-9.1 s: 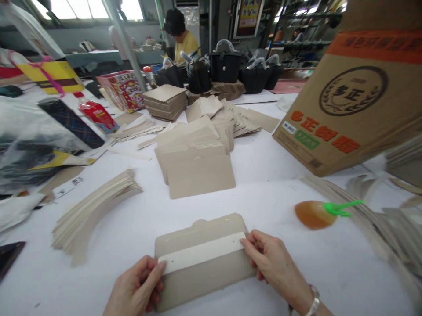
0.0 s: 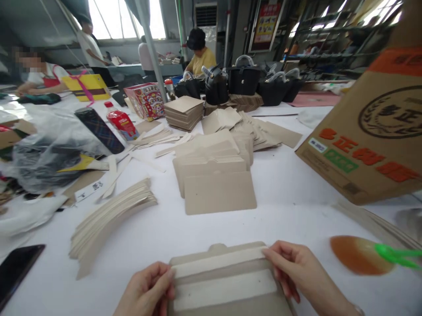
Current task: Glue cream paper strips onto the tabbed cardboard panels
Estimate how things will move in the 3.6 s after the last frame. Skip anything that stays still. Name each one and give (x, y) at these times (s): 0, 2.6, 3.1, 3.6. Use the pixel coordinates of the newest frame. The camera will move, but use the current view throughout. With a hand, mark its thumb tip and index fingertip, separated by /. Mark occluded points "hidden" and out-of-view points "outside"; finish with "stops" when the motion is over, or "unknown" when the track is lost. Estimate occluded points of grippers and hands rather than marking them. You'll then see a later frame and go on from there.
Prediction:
tabbed cardboard panel: (226, 288) (221, 275) (190, 259) (190, 259)
narrow cream paper strip: (220, 262) (222, 259) (229, 256) (235, 254)
left hand: (176, 266)/(170, 292) (176, 268)/(180, 271) (113, 235)/(121, 227) (145, 214)/(145, 207)
right hand: (260, 246)/(271, 269) (259, 255)/(259, 260) unknown

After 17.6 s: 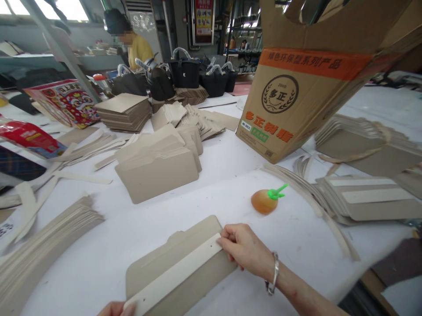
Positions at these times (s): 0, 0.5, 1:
wide cream paper strip with holes: (175, 275) (176, 274) (182, 268)

